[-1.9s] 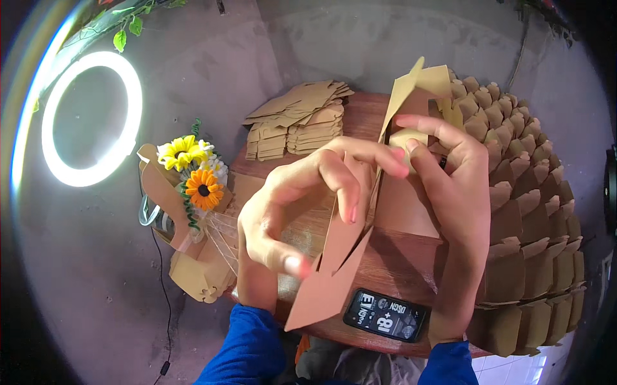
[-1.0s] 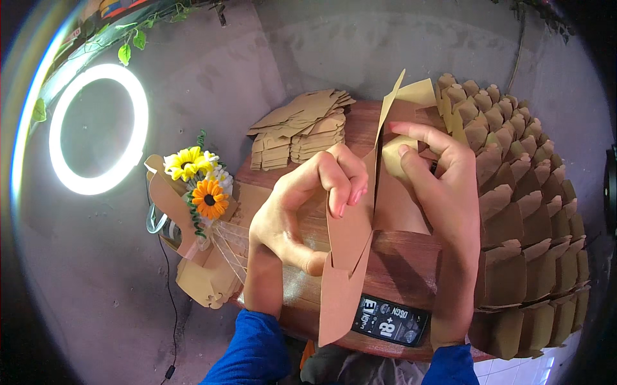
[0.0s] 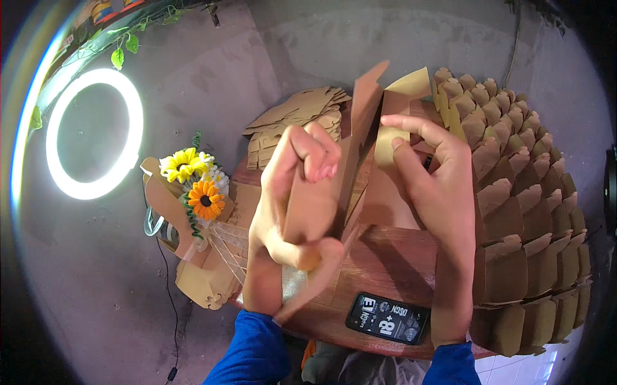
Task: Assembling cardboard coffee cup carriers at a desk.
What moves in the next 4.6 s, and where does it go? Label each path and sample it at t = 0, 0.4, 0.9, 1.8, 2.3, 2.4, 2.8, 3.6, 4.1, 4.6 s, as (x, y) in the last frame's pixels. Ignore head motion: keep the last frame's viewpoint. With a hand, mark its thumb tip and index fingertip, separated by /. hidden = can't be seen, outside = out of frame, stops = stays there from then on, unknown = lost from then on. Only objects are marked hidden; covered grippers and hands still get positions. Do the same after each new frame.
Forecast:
brown cardboard cup carrier: (359, 193) (345, 191) (350, 190) (359, 181) (346, 184) (348, 184) (342, 204) (344, 206) (347, 200) (350, 213)
left hand: (346, 198)/(311, 182) (297, 258)/(301, 133) (326, 196)/(318, 133) (367, 197)/(333, 124) (372, 206)/(330, 102) (369, 219)/(341, 102) (340, 308)/(354, 143) (326, 127)/(308, 93) (305, 131)/(312, 122) (325, 175)/(322, 173)
right hand: (395, 144)/(385, 127) (412, 116)/(370, 160) (436, 116)/(405, 160) (394, 162)/(394, 175) (375, 170)/(374, 178) (363, 164)/(359, 164) (353, 168)/(355, 160) (350, 214)/(362, 203) (398, 192)/(373, 194) (380, 231)/(370, 185)

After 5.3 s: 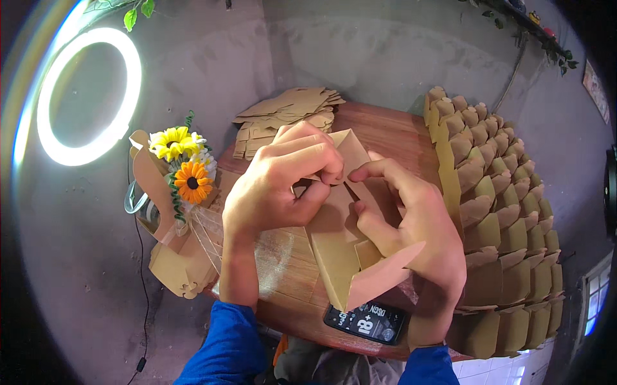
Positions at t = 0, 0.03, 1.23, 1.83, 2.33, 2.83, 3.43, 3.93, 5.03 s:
brown cardboard cup carrier: (342, 217) (341, 218) (352, 223) (345, 202) (367, 232) (377, 212) (363, 227) (353, 241) (347, 218)
left hand: (314, 179)/(319, 181) (313, 179)/(318, 181) (337, 208)/(365, 176) (324, 189)/(316, 155) (343, 242)/(336, 184) (353, 228)/(356, 175) (341, 220)/(358, 188) (344, 224)/(364, 188) (327, 180)/(328, 155)
right hand: (358, 212)/(365, 180) (359, 211)/(364, 181) (363, 194)/(369, 168) (367, 204)/(394, 142) (421, 163)/(407, 147) (451, 143)/(457, 120) (438, 156)/(434, 136) (406, 220)/(398, 212) (430, 170)/(412, 142)

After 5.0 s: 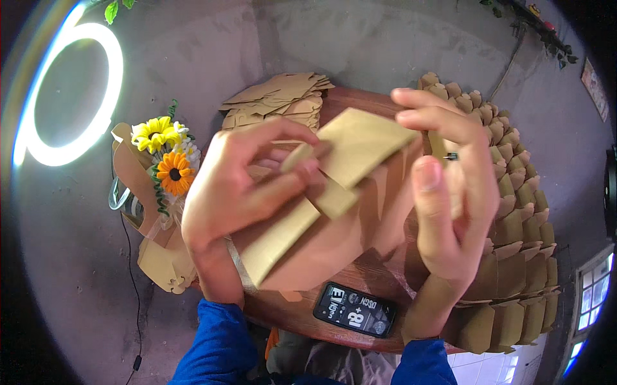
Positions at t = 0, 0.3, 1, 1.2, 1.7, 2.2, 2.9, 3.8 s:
brown cardboard cup carrier: (333, 207) (319, 137) (322, 45) (359, 30) (387, 77) (403, 96) (415, 90) (412, 83)
left hand: (308, 167)/(309, 140) (257, 96)/(263, 83) (289, 98)/(259, 78) (295, 99)/(278, 68) (248, 79)/(235, 54) (194, 102)/(178, 57) (206, 107)/(195, 59) (134, 107)/(135, 70)
right hand: (424, 156)/(402, 123) (513, 129)/(493, 109) (320, 156)/(372, 100) (340, 134)/(384, 117) (362, 115)/(393, 112) (388, 125)/(410, 119) (398, 112)/(416, 106) (303, 100)/(298, 83)

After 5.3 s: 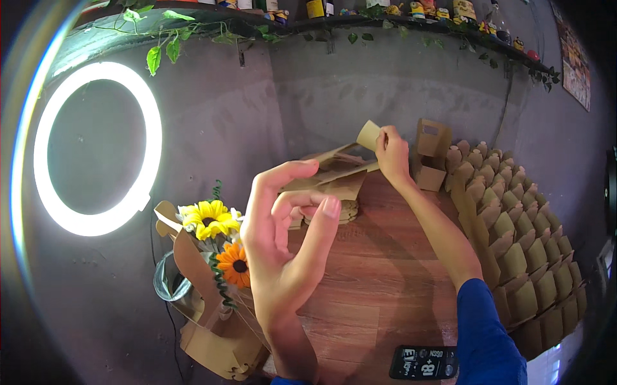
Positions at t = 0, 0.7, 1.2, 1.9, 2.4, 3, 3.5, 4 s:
brown cardboard cup carrier: (339, 164) (419, 161) (432, 207) (437, 200) (463, 216) (445, 226) (437, 243) (430, 235)
left hand: (329, 200)/(307, 163) (366, 207)/(344, 153) (341, 192)/(344, 169) (377, 209)/(369, 188) (431, 285)/(426, 193) (428, 230)/(403, 177) (418, 223)/(395, 194) (395, 219)/(406, 197)
right hand: (379, 134)/(380, 134) (453, 138)/(449, 134) (452, 190)/(472, 140) (445, 194)/(455, 137) (459, 192)/(463, 147) (458, 222)/(438, 182) (460, 244)/(444, 180) (439, 227)/(424, 178)

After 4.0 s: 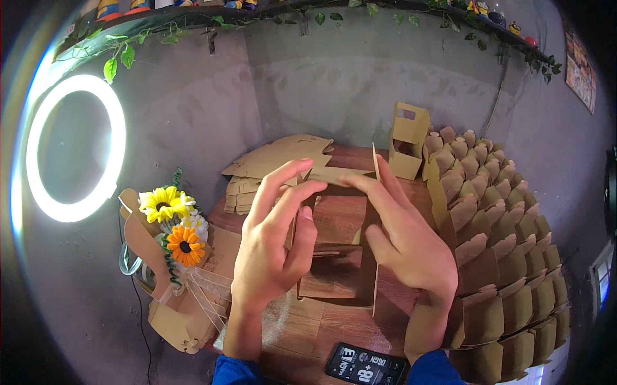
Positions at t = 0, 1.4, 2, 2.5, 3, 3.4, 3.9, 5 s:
brown cardboard cup carrier: (339, 236) (347, 264) (350, 250) (354, 241) (356, 242) (358, 237) (355, 228) (355, 259)
left hand: (306, 213)/(319, 189) (357, 298)/(350, 211) (376, 288)/(358, 204) (350, 317)/(349, 242) (343, 221)/(329, 173) (352, 224)/(326, 166) (352, 242)/(337, 166) (321, 246)/(341, 234)
right hand: (373, 225)/(353, 168) (402, 246)/(386, 171) (377, 217)/(357, 153) (369, 183)/(381, 137) (347, 211)/(363, 158) (357, 220)/(354, 180) (349, 211)/(355, 178) (358, 233)/(353, 202)

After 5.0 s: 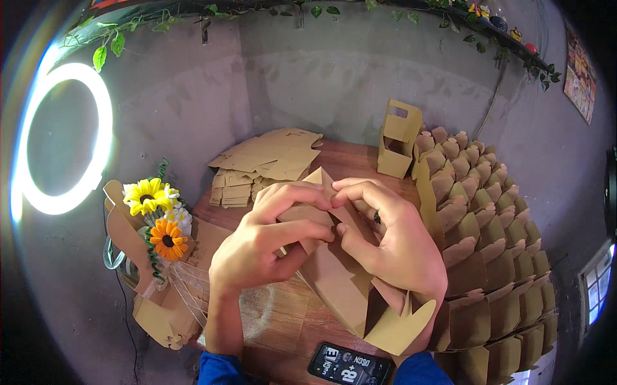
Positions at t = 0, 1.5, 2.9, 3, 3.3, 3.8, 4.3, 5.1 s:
brown cardboard cup carrier: (339, 258) (297, 235) (283, 238) (284, 232) (285, 229) (247, 155) (263, 115) (395, 145)
left hand: (305, 244)/(326, 232) (276, 212)/(274, 201) (274, 225)/(289, 205) (273, 226)/(289, 206) (270, 215)/(285, 198) (187, 169)/(174, 149) (204, 171)/(218, 158) (223, 161)/(223, 129)
right hand: (343, 231)/(339, 199) (337, 213)/(339, 189) (292, 258)/(300, 229) (290, 257)/(302, 223) (300, 250)/(304, 205) (471, 241)/(460, 211) (281, 236)/(303, 174) (373, 179)/(399, 171)

